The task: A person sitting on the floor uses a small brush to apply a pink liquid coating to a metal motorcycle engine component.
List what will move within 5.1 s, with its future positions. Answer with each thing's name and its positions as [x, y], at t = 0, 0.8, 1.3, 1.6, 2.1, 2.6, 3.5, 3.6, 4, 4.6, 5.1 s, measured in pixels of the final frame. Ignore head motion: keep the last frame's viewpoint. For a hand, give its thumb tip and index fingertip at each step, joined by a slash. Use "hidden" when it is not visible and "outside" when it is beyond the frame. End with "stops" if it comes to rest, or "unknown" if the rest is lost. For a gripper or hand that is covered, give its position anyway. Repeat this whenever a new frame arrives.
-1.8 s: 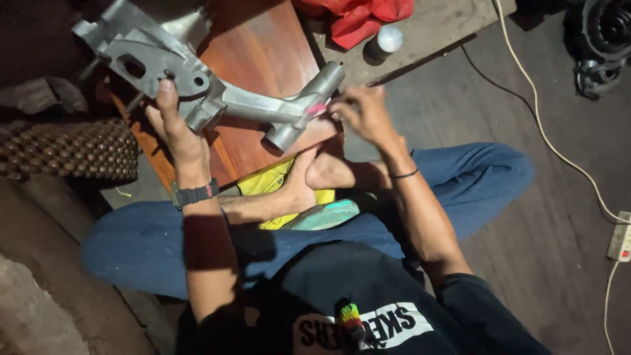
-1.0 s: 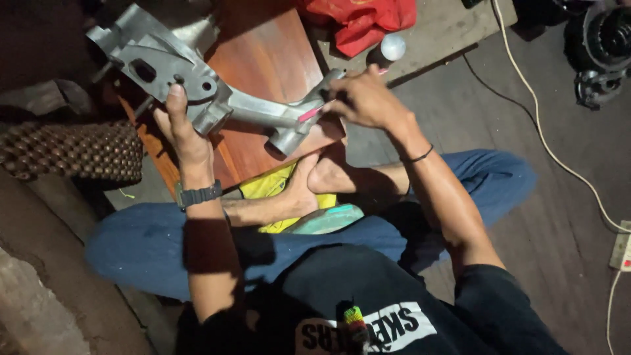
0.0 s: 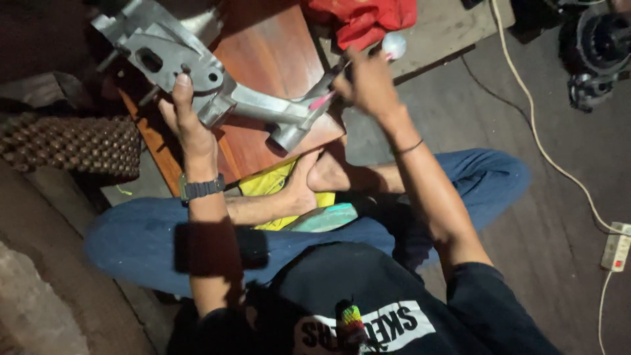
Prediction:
pink toothbrush: [341, 87] [347, 124] [336, 131] [327, 138] [336, 130] [345, 122] [337, 129] [332, 137] [352, 116] [341, 129] [348, 118]
left hand: [181, 80]/[176, 70] [182, 81]/[179, 75] [179, 82]/[168, 63] [179, 82]/[177, 76] [187, 71]/[167, 65] [187, 85]/[169, 82] [185, 113]/[161, 89] [184, 112]/[166, 89] [191, 115]/[173, 100] [183, 102]/[184, 84] [180, 102]/[177, 85]
right hand: [339, 80]/[345, 55] [365, 139]/[352, 122] [361, 157]/[343, 131] [349, 157]/[338, 148] [350, 158]/[346, 143] [358, 146]/[354, 132] [351, 164]/[349, 145] [351, 160]/[351, 155] [365, 139]/[361, 126] [351, 149]/[354, 142] [362, 136]/[355, 127]

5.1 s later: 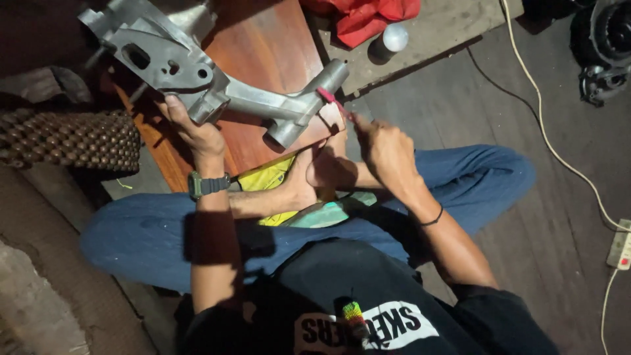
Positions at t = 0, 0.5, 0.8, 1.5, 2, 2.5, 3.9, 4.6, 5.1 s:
pink toothbrush: [345, 113] [341, 122] [344, 116] [326, 136] [333, 130] [339, 120] [337, 127] [340, 118] [339, 120]
left hand: [172, 98]/[169, 80] [172, 95]/[157, 81] [170, 89]/[158, 70] [170, 90]/[157, 70] [178, 93]/[168, 74] [171, 92]/[166, 70] [171, 106]/[173, 91] [166, 99]/[172, 89] [169, 90]/[179, 77]
right hand: [360, 133]/[353, 123] [347, 161]/[352, 132] [358, 138]/[353, 130] [344, 157]/[346, 159] [349, 151]/[354, 150] [342, 152]/[355, 140] [347, 152]/[351, 147] [355, 135]/[349, 134] [357, 137]/[349, 137]

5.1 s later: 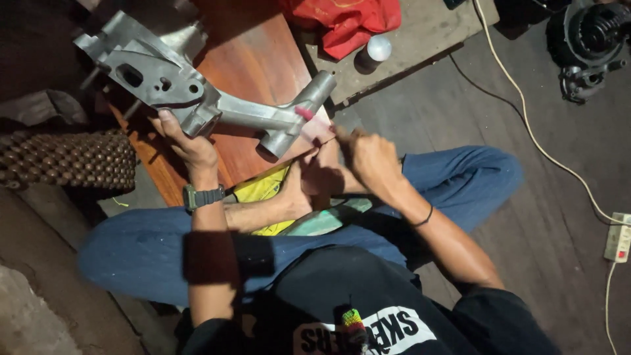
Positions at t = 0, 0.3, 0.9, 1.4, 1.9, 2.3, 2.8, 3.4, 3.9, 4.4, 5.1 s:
pink toothbrush: [328, 128] [327, 128] [318, 139] [316, 140] [318, 144] [331, 124] [334, 124] [327, 140] [326, 135] [333, 125] [329, 131]
left hand: [162, 106]/[171, 94] [167, 115]/[165, 100] [165, 105]/[159, 89] [161, 107]/[172, 97] [162, 106]/[171, 94] [162, 106]/[165, 91] [163, 110]/[165, 95] [168, 113]/[163, 96] [163, 111]/[156, 97] [170, 106]/[155, 90] [171, 111]/[149, 95]
right hand: [347, 143]/[339, 144] [343, 152]/[336, 142] [337, 156]/[327, 151] [336, 161]/[326, 145] [334, 162]/[338, 162] [347, 140]/[346, 142] [346, 136]/[348, 140] [347, 153]/[347, 156] [348, 151]/[347, 153] [338, 154]/[347, 139] [345, 146]/[348, 149]

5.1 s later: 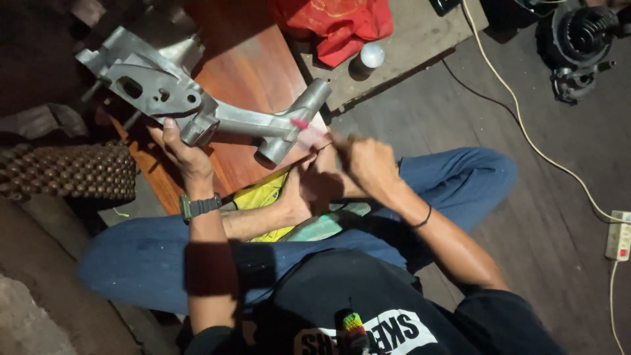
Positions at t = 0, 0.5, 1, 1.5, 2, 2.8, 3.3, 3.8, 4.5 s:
pink toothbrush: [324, 136] [319, 141] [316, 143] [312, 147] [318, 138] [311, 148] [314, 142] [315, 143] [320, 142]
right hand: [341, 151]/[344, 153] [344, 154]/[345, 157] [340, 157]/[332, 159] [330, 160]/[319, 153] [337, 153]/[339, 156] [331, 158]/[320, 156] [333, 154]/[327, 153] [332, 159]/[334, 159] [341, 157]/[337, 160]

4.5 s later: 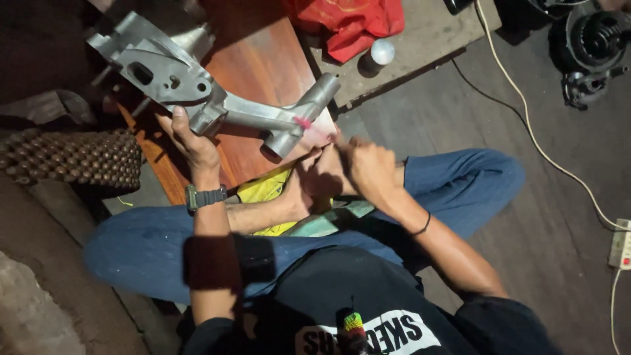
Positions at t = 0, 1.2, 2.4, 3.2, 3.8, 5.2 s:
pink toothbrush: [326, 136] [334, 108] [364, 115] [371, 102] [358, 100] [342, 118]
silver metal engine casing: [196, 86] [195, 87] [178, 92] [192, 95] [192, 100] [196, 85]
left hand: [179, 108]/[158, 92] [176, 111]/[156, 94] [162, 103]/[98, 83] [199, 112]/[183, 44] [224, 93]/[189, 81] [222, 78]/[200, 78]
right hand: [348, 152]/[344, 155] [338, 97]/[348, 98] [383, 127]/[368, 106] [398, 104]/[395, 104] [378, 104]/[365, 91] [367, 137]/[343, 111]

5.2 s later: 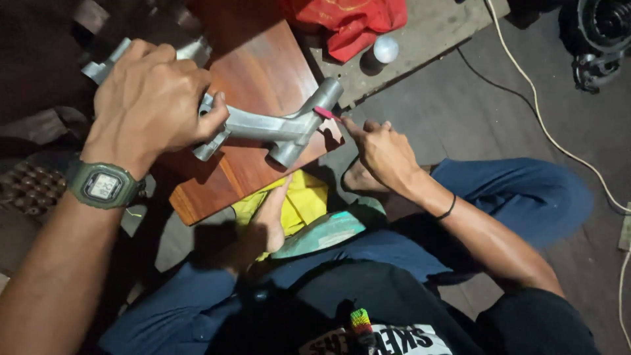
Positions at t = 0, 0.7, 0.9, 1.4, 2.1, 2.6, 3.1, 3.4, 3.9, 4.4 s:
pink toothbrush: [343, 123] [328, 146] [337, 127] [337, 130] [328, 148] [335, 131] [329, 132] [333, 129] [313, 155] [327, 131]
right hand: [370, 142]/[344, 116] [353, 161]/[333, 135] [366, 156]/[345, 122] [367, 148]/[343, 124] [342, 176]/[331, 140] [355, 167]/[334, 132] [337, 149]/[331, 130] [337, 145]/[333, 130] [321, 168]/[312, 151] [333, 144]/[327, 129]

